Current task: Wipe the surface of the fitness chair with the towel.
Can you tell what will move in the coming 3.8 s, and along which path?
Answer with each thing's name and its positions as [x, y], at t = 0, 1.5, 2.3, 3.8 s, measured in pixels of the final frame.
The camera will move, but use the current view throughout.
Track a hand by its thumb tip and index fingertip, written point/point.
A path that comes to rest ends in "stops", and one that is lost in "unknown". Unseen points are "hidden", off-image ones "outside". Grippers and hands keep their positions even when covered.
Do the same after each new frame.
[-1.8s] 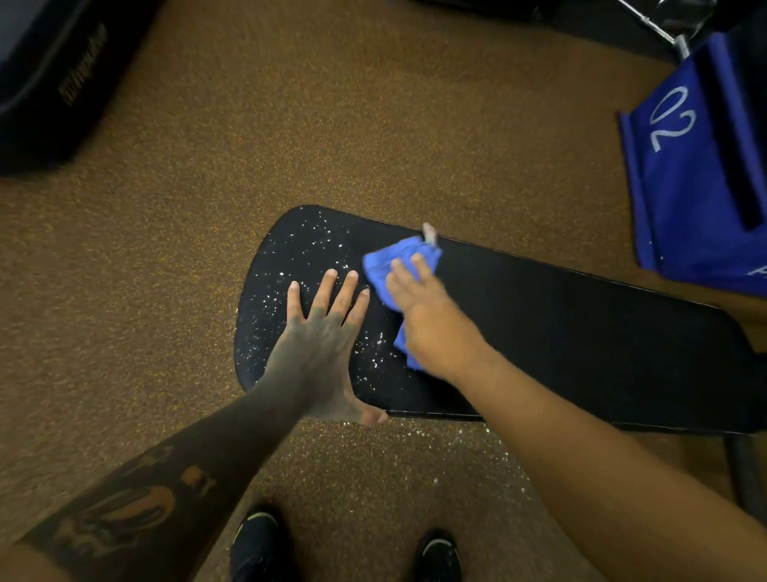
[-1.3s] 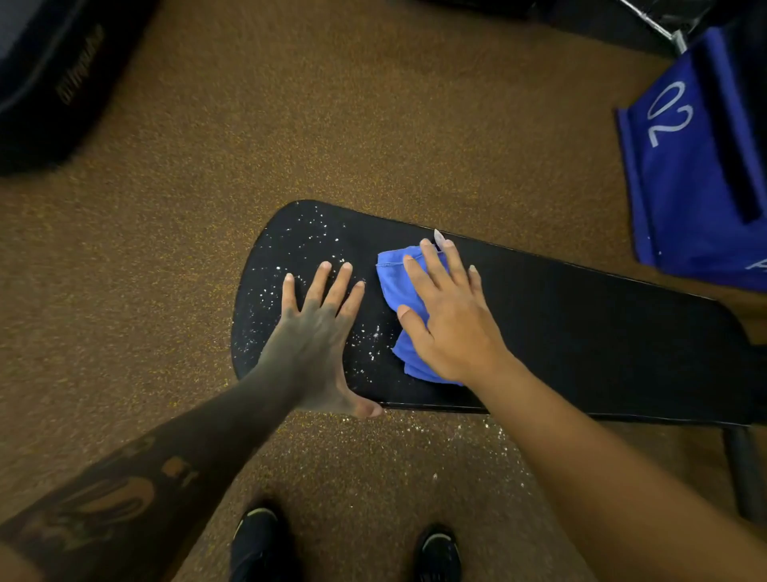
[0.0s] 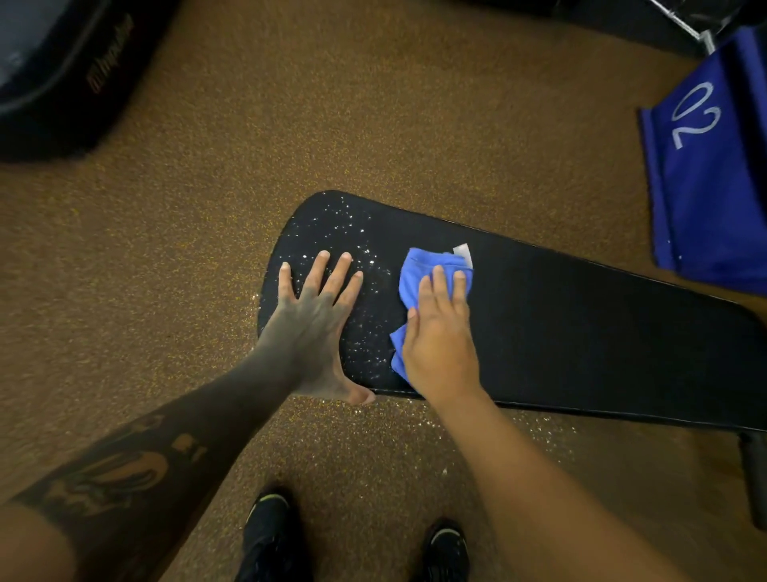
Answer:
blue towel: [429, 306] [402, 256] [373, 236] [321, 234]
left hand: [378, 399]/[355, 268] [321, 277]/[289, 238] [314, 276]/[286, 237] [268, 269]/[269, 253]
right hand: [417, 310]/[430, 281] [391, 252]/[394, 222] [356, 257]/[361, 211] [316, 243]/[304, 216]

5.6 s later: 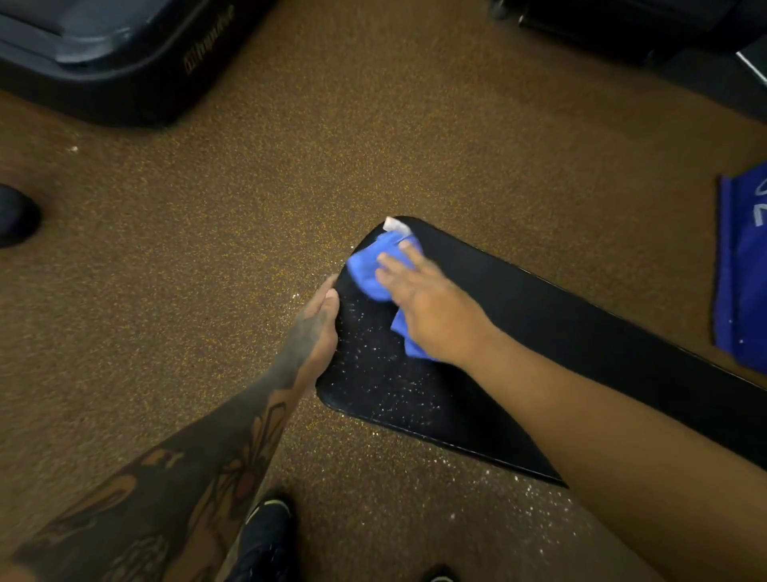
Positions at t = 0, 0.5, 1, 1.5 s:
blue towel: [392, 288] [403, 294] [372, 301] [364, 291]
left hand: [333, 289]/[345, 273] [320, 280]/[348, 275] [332, 302]/[364, 310] [315, 300]/[356, 304]
right hand: [418, 299]/[392, 268] [403, 299]/[395, 275] [393, 313]/[363, 284] [381, 310]/[353, 283]

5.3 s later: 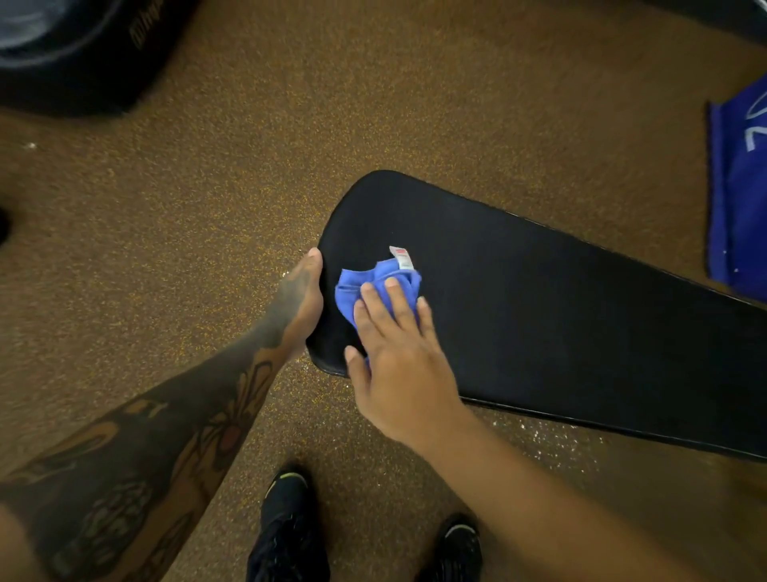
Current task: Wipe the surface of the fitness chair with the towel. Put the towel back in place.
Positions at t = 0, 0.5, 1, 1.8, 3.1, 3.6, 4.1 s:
blue towel: hidden hidden [389, 272] [423, 270] [489, 233] [707, 231] outside

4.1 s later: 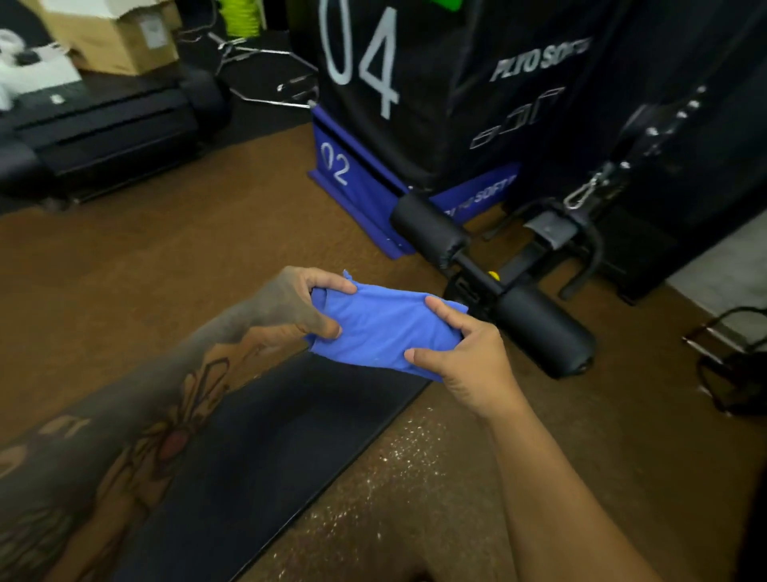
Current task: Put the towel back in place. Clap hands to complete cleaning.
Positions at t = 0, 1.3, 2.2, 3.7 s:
blue towel: [383, 328] [554, 321] [555, 311] hidden
left hand: [339, 338]/[355, 293] [526, 313]/[541, 287] [551, 310]/[558, 276] unknown
right hand: [403, 357]/[423, 300] [564, 335]/[593, 330] [570, 307]/[603, 298] unknown

